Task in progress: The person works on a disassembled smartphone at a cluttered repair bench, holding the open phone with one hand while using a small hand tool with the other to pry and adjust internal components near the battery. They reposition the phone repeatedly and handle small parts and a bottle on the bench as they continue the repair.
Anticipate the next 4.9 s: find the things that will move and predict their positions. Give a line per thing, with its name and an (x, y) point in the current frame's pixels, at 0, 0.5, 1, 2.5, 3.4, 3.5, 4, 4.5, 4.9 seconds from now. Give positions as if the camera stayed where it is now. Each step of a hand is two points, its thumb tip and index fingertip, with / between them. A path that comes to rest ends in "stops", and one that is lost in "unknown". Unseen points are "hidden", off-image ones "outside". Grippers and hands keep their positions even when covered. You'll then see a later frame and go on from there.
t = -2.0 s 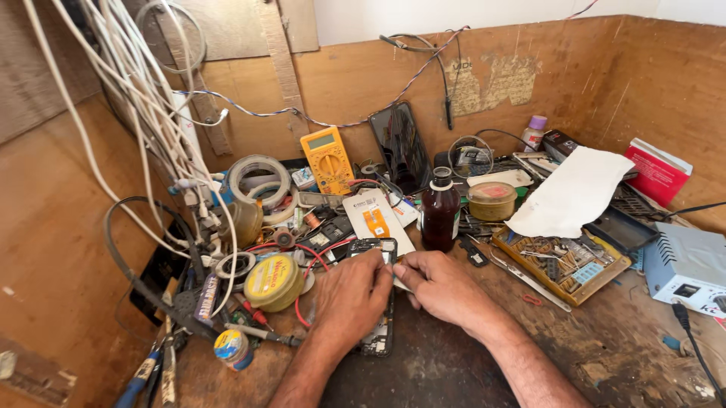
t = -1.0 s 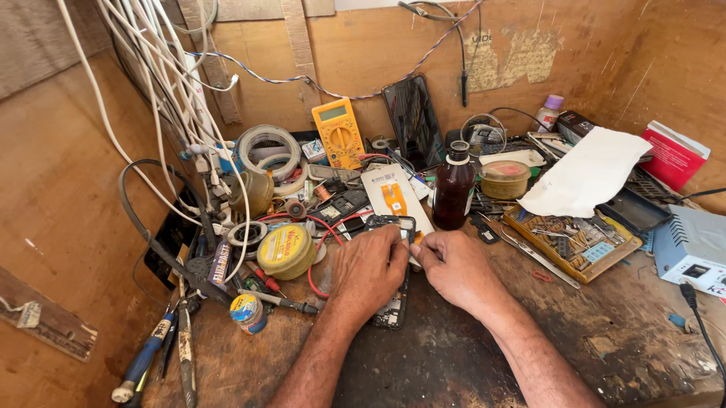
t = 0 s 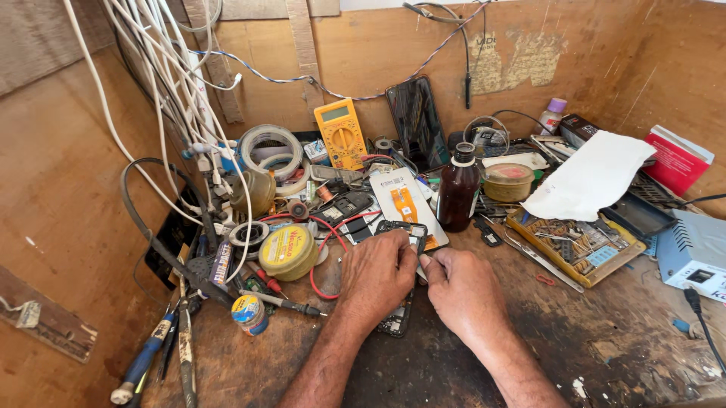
opened black smartphone: (399, 282) (386, 268) (392, 277) (394, 277) (375, 229) (379, 222) (400, 240) stops
flat metal pry tool with blue band: (423, 273) (441, 279) (428, 269) (436, 238) (450, 218) (449, 218) (444, 221) (439, 226) (438, 227)
left hand: (413, 247)/(403, 257) (392, 230)/(384, 240) (402, 244)/(388, 254) (409, 239)/(393, 252) (413, 220)/(356, 197) (394, 202)/(376, 196) (368, 213)/(381, 203) (351, 208)/(379, 204) (358, 208)/(382, 203)
right hand: (426, 258)/(432, 271) (447, 264)/(442, 287) (427, 259)/(428, 277) (434, 236)/(436, 250) (450, 219)/(448, 237) (449, 217)/(447, 237) (446, 219)/(444, 237) (441, 223)/(443, 241) (441, 224)/(442, 242)

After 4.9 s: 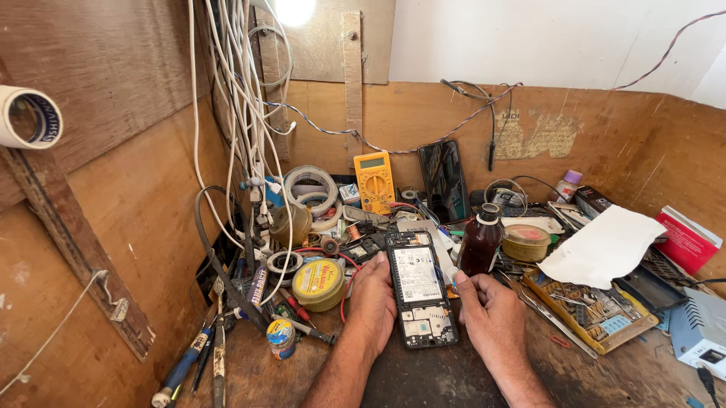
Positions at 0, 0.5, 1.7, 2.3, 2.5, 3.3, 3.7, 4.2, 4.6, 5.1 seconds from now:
opened black smartphone: (421, 289) (421, 299) (425, 303) (425, 305) (424, 307) (419, 303) (418, 307) stops
flat metal pry tool with blue band: (456, 280) (454, 273) (452, 263) (448, 263) (448, 269) (459, 277) (454, 269) (456, 277) (476, 293) (473, 294)
left hand: (382, 253)/(405, 251) (385, 258)/(399, 250) (391, 255)/(405, 247) (391, 258)/(406, 249) (390, 259)/(407, 254) (387, 257)/(406, 251) (389, 259)/(409, 251) (392, 258)/(412, 254) stops
right hand: (459, 277)/(459, 295) (457, 271)/(456, 272) (440, 259)/(442, 251) (440, 262)/(442, 256) (441, 262)/(439, 259) (449, 260)/(442, 257) (448, 264)/(449, 259) (447, 271)/(446, 267) (457, 274)/(468, 284) (461, 272)/(471, 286)

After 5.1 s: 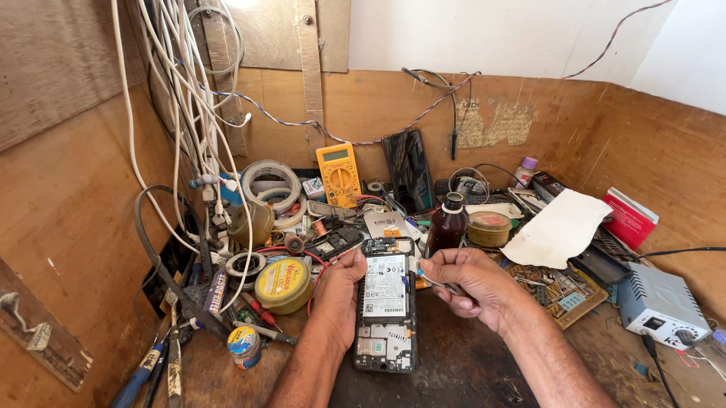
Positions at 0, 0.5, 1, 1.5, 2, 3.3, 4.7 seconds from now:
flat metal pry tool with blue band: (439, 283) (438, 282) (439, 286) (446, 298) (441, 294) (429, 260) (433, 255)
dark brown bottle: (447, 228) (447, 228) (447, 228) (447, 228) (447, 228) (447, 228) (432, 232)
left hand: (364, 253)/(381, 246) (364, 256)/(378, 245) (369, 253)/(386, 253) (383, 259)/(392, 272) (382, 260)/(392, 269) (357, 251)/(373, 254) (362, 248)/(378, 249)
right hand: (426, 263)/(437, 276) (427, 262)/(435, 276) (427, 273)/(437, 287) (430, 284)/(441, 293) (424, 282)/(438, 290) (453, 246)/(478, 220) (460, 241)/(425, 211)

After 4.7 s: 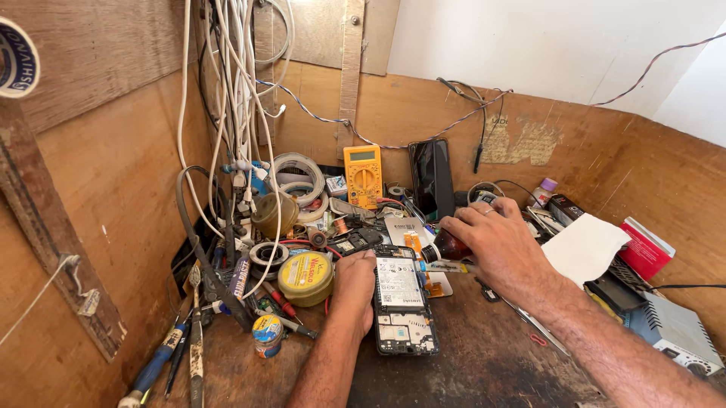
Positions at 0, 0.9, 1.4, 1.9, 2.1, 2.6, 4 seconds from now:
dark brown bottle: (453, 243) (447, 238) (447, 239) (446, 241) (445, 241) (446, 241) (533, 224)
right hand: (474, 255)/(442, 222) (470, 241)/(434, 215) (472, 245)/(436, 218) (465, 243)/(436, 219) (468, 245)/(437, 217) (467, 244)/(436, 218) (506, 232)/(528, 208)

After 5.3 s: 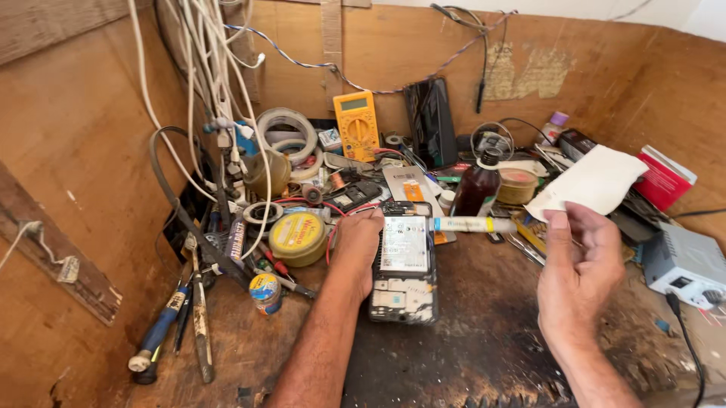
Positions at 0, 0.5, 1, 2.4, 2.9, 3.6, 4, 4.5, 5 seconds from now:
opened black smartphone: (404, 261) (399, 272) (406, 256) (409, 250) (411, 250) (409, 245) (409, 245) (412, 242) (413, 240)
flat metal pry tool with blue band: (472, 224) (460, 252) (453, 243) (451, 239) (451, 236) (447, 244) (446, 244) (455, 235) (457, 230)
left hand: (382, 213)/(395, 217) (388, 218)/(396, 233) (433, 244)/(390, 210) (423, 275)/(384, 218) (425, 275)/(386, 218) (425, 267)/(382, 216) (424, 267)/(387, 220) (426, 272)/(390, 207) (428, 270)/(393, 201)
right hand: (557, 217)/(568, 207) (449, 247)/(455, 239) (447, 239)/(446, 253) (440, 246)/(448, 246) (441, 242)/(450, 242) (441, 242)/(443, 259) (442, 241)/(445, 259) (444, 234)/(448, 247) (453, 233)/(453, 230)

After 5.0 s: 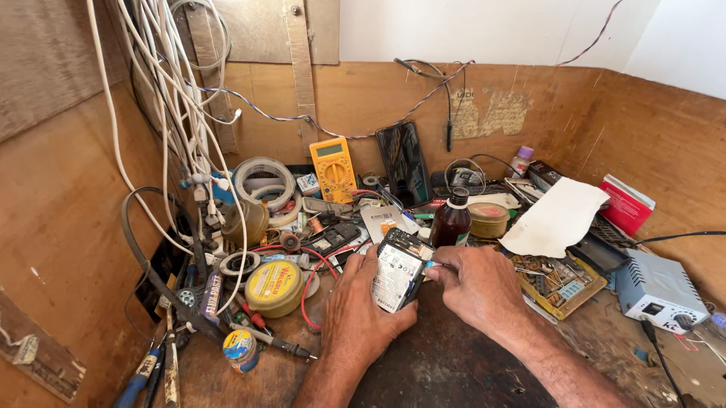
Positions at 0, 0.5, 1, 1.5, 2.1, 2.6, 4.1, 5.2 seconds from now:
opened black smartphone: (395, 281) (395, 281) (396, 281) (397, 281) (396, 281) (395, 281) (365, 268) (385, 285)
flat metal pry tool with blue band: (438, 267) (437, 266) (438, 266) (435, 268) (432, 278) (433, 270) (430, 240) (400, 236)
left hand: (411, 311)/(373, 243) (411, 310)/(373, 245) (411, 311)/(371, 247) (410, 309)/(369, 245) (411, 307)/(369, 245) (411, 309)/(368, 247) (397, 270)/(315, 221) (324, 228)/(372, 220)
right hand: (434, 271)/(434, 268) (433, 271)/(436, 271) (433, 271)/(439, 270) (429, 270)/(435, 282) (427, 272)/(432, 293) (431, 274)/(436, 279) (441, 278)/(443, 276) (427, 271)/(427, 279)

